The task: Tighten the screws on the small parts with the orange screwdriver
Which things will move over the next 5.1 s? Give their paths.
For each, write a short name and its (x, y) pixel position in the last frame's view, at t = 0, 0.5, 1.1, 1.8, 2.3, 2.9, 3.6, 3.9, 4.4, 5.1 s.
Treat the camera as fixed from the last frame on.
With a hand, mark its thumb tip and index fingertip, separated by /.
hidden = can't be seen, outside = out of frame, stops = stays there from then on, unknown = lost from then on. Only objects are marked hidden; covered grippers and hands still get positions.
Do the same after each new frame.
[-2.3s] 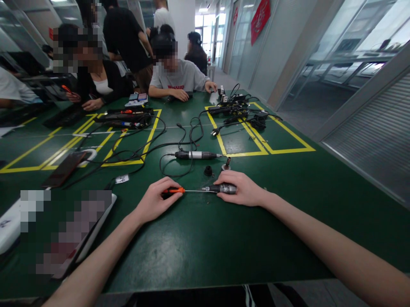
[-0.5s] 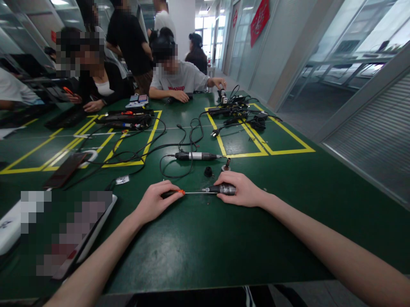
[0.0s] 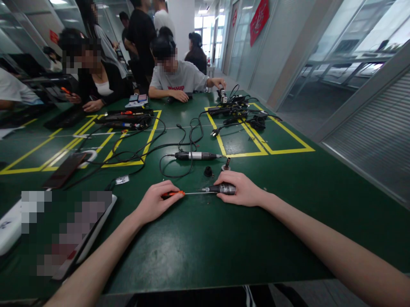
left hand: (183, 194)/(181, 198) (182, 196)/(178, 197) (182, 195)/(178, 196) (186, 199)/(175, 198) (183, 192)/(183, 196) (180, 190)/(182, 194) (181, 191)/(184, 188) (181, 193)/(179, 192) stops

